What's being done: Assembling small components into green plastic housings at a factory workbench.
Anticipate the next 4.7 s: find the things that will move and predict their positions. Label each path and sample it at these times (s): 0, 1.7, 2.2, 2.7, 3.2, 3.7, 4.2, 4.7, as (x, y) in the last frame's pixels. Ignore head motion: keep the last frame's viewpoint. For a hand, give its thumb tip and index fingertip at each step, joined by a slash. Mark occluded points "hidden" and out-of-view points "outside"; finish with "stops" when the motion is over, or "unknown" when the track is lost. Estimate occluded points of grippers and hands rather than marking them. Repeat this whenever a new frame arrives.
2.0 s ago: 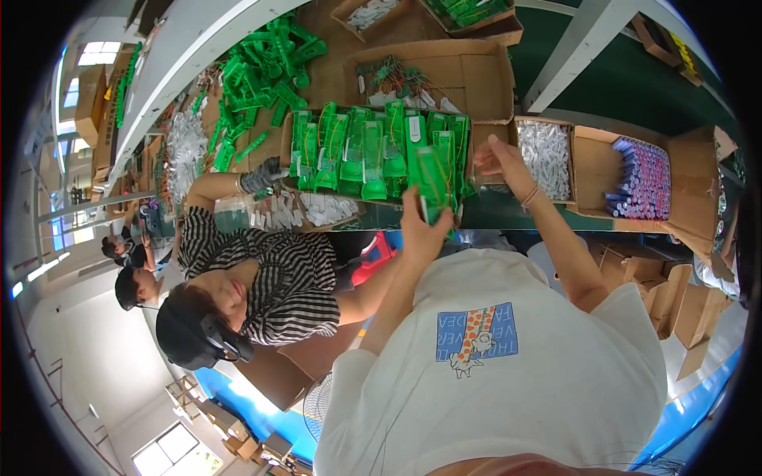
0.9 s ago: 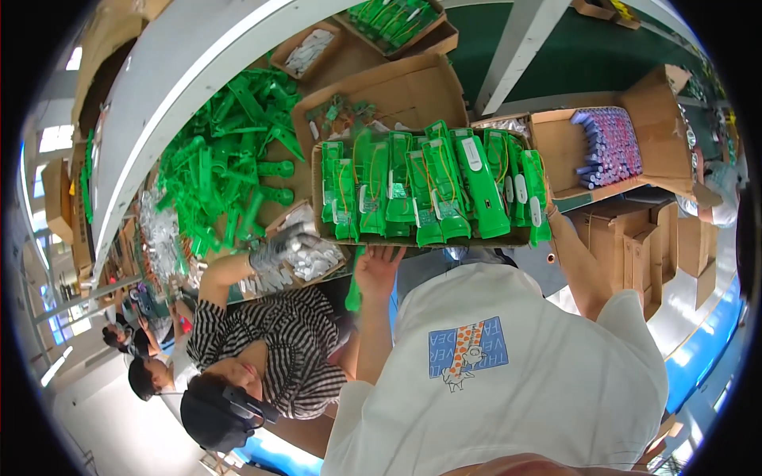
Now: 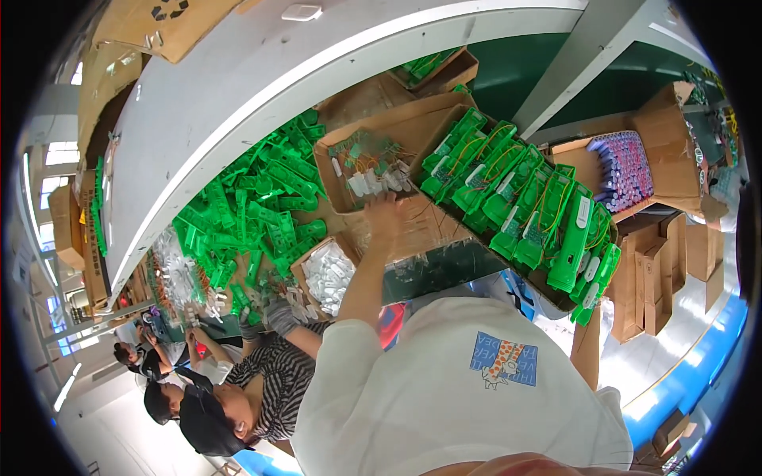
cardboard tray of wired green housings: hidden (304, 334) (281, 318) (267, 335) (257, 341) (271, 389) (248, 425) (248, 425)
shallow brown cardboard tray: (387, 149) (156, 398) stops
printed cardboard tray of wired green housings: (426, 65) (426, 65) (426, 65) (426, 65) (426, 65) (426, 65) (426, 65) (239, 88)
bunch of wired circuit boards with white parts: (371, 164) (166, 393) stops
green plastic housing with wires: hidden (316, 346) (283, 324) (283, 332) (277, 341) (292, 349) (269, 316) (326, 309)
left hand: (399, 202)/(391, 197) (268, 384)/(242, 375) (275, 360)/(243, 360) (293, 364)/(266, 357) (339, 284)/(295, 287) (333, 298)/(294, 305) (290, 318)/(254, 338) (352, 387)/(346, 391)

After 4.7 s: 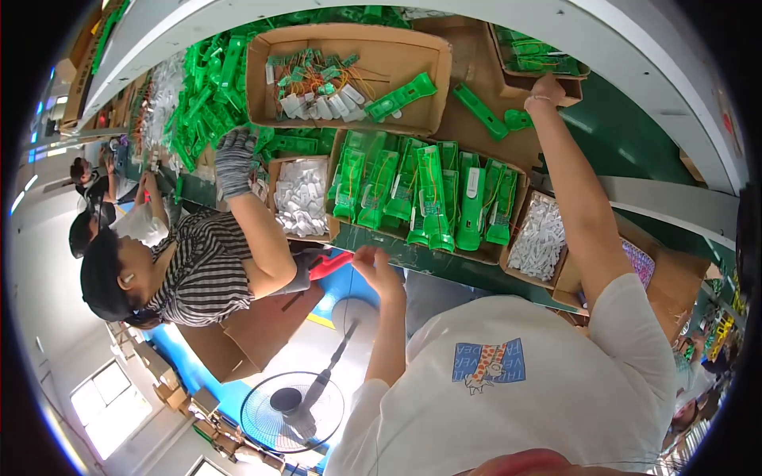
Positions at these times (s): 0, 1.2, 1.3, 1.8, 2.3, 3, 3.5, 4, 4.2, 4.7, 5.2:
cardboard tray of wired green housings: (426, 196) (409, 212) (402, 208) (385, 175) (372, 160) (460, 49) (511, 102) (595, 203) stops
printed cardboard tray of wired green housings: (538, 54) (515, 63) (512, 64) (513, 92) (528, 272) (608, 305) (567, 304) (515, 310) (505, 302) (482, 232) (449, 214)
green plastic housing with wires: (433, 196) (413, 209) (410, 205) (393, 166) (390, 152) hidden hidden hidden hidden hidden hidden
left hand: (374, 252)/(363, 249) (391, 276)/(391, 263) (385, 271)/(383, 255) (369, 230)/(369, 210) (370, 228)/(371, 210) (391, 77)/(399, 76) (475, 22)/(475, 27) (490, 93)/(488, 88) (463, 203)/(468, 198) (422, 260)/(428, 254) (414, 236)/(418, 218)
right hand: (528, 72)/(527, 79) (539, 56)/(532, 59) (544, 54)/(537, 58) (564, 165)/(554, 152) (591, 380)/(590, 363) (572, 408)/(574, 400) (532, 407)/(539, 392) (510, 401)/(515, 388) (509, 393)/(515, 379) (531, 315)/(533, 295) (516, 269)/(507, 262)

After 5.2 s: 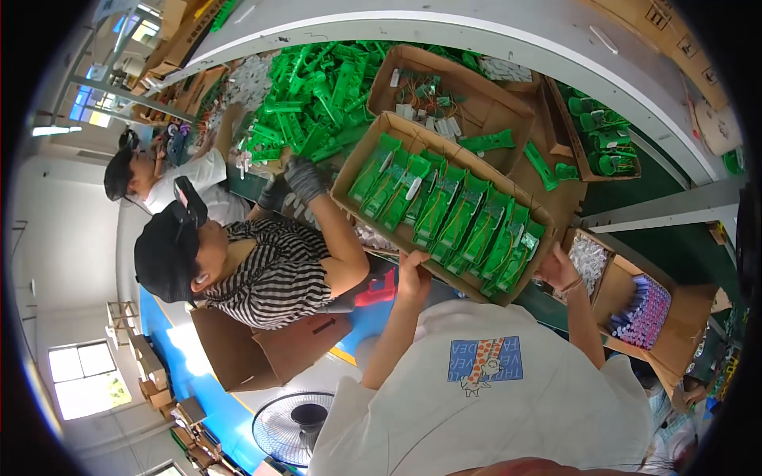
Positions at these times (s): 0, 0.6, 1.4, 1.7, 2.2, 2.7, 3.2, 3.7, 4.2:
shallow brown cardboard tray: (452, 107) (452, 107) (452, 107) (452, 107) (452, 107) (452, 107) (464, 107) (571, 126) (377, 190)
printed cardboard tray of wired green housings: (443, 208) (327, 126) (320, 144) (327, 142) (350, 154) (352, 161) (378, 157) (403, 121) (393, 86)
bunch of wired circuit boards with white parts: (426, 105) (433, 95) (428, 97) (487, 142) (492, 217) stops
green plastic housing: (487, 142) (487, 142) (487, 142) (487, 142) (487, 142) (512, 150) (518, 202) stops
left hand: (420, 251)/(418, 230) (289, 141)/(298, 131) (288, 166)/(294, 154) (296, 165)/(304, 152) (319, 176)/(325, 159) (318, 181)/(328, 168) (331, 173)/(337, 158) (386, 144)/(388, 141) (374, 218)/(370, 205)
right hand: (546, 242)/(533, 238) (436, 98)/(467, 101) (430, 89)/(449, 75) (486, 146)/(499, 127) (497, 168)/(506, 149) (514, 167)/(523, 147) (530, 146)/(530, 145) (612, 198)/(604, 204) (560, 220)/(554, 227)

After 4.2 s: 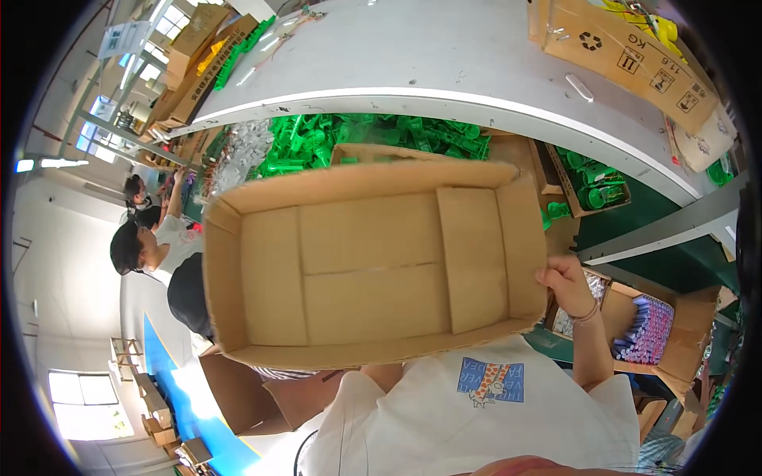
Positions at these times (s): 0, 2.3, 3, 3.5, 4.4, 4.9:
shallow brown cardboard tray: (375, 264) (333, 111) stops
printed cardboard tray of wired green housings: (387, 152) (450, 242) (396, 189) stops
green plastic housing: (509, 253) (509, 253) (509, 253) (509, 253) (393, 326) (428, 278)
left hand: (376, 282)/(372, 269) (375, 243)/(376, 237) (418, 282)/(422, 274) (463, 282)/(469, 276) (388, 316)/(403, 315) (427, 277)/(441, 289)
right hand: (539, 274)/(535, 281) (510, 228)/(504, 231) (439, 223)/(434, 223) (520, 240)/(524, 236) (395, 263)/(394, 261) (434, 283)/(439, 287)

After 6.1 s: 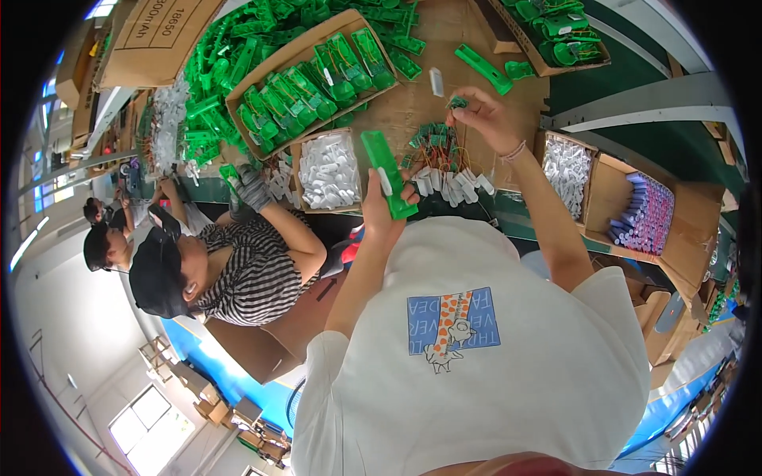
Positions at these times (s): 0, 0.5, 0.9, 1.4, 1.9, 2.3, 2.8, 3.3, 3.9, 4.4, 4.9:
green plastic housing: (388, 174) (352, 132) (302, 157) (308, 166) (319, 158) (319, 165) (310, 166) (338, 178) (370, 151) (365, 148) (376, 148)
small white plastic switch cover: (385, 182) (364, 181) (318, 194) (318, 206) (335, 204) (336, 204) (332, 203) (333, 199) (360, 184) (359, 180) (371, 177)
small circuit board wired to a white part: (457, 104) (401, 161) (361, 167) (358, 177) (373, 178) (374, 182) (368, 182) (372, 177) (374, 190) (375, 186) (388, 181)
left hand: (369, 168)/(395, 159) (397, 172)/(367, 144) (351, 175)/(322, 162) (349, 187)/(324, 170) (361, 190)/(342, 175) (366, 188)/(344, 175) (358, 187)/(331, 174) (321, 188)/(340, 182) (349, 175)/(372, 151) (349, 171)/(356, 143) (385, 179)/(377, 146)
right hand: (458, 115)/(450, 102) (407, 175)/(383, 135) (386, 143)/(377, 126) (365, 185)/(375, 185) (382, 183)/(400, 174) (382, 189)/(391, 182) (381, 182)/(372, 177) (380, 183)/(390, 181) (379, 198)/(390, 195) (385, 187)/(399, 191) (393, 186)/(411, 192)

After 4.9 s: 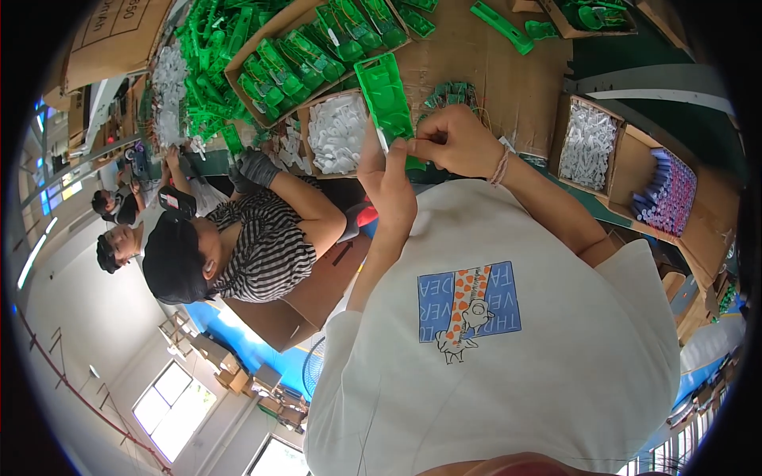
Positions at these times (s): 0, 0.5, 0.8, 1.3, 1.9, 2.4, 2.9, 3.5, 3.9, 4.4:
green plastic housing: (388, 107) (388, 114) (381, 120) (375, 116) (377, 116) (362, 121) (353, 125) (344, 123) (347, 118) (350, 106)
small white plastic switch cover: (382, 140) (378, 143) (375, 144) (370, 145) (372, 146) (362, 143) (348, 147) (337, 140) (341, 135) (346, 128)
small circuit board wired to a white part: (402, 144) (398, 151) (391, 155) (386, 145) (388, 147) (379, 141) (364, 147) (349, 145) (347, 141) (356, 131)
left hand: (399, 142)/(388, 106) (393, 143)/(400, 119) (389, 147)/(396, 125) (387, 157)/(378, 117) (389, 156)/(379, 121) (356, 142)/(371, 108) (338, 143)/(367, 126) (345, 134)/(362, 122) (361, 131)/(365, 123) (376, 124)/(366, 111)
right hand: (408, 149)/(429, 156) (406, 159)/(409, 151) (399, 163)/(399, 150) (397, 149)/(394, 147) (384, 149)/(393, 146) (387, 135)/(382, 141) (370, 150)/(375, 155) (396, 59)/(379, 55) (357, 62)/(349, 50) (354, 53)/(341, 40)

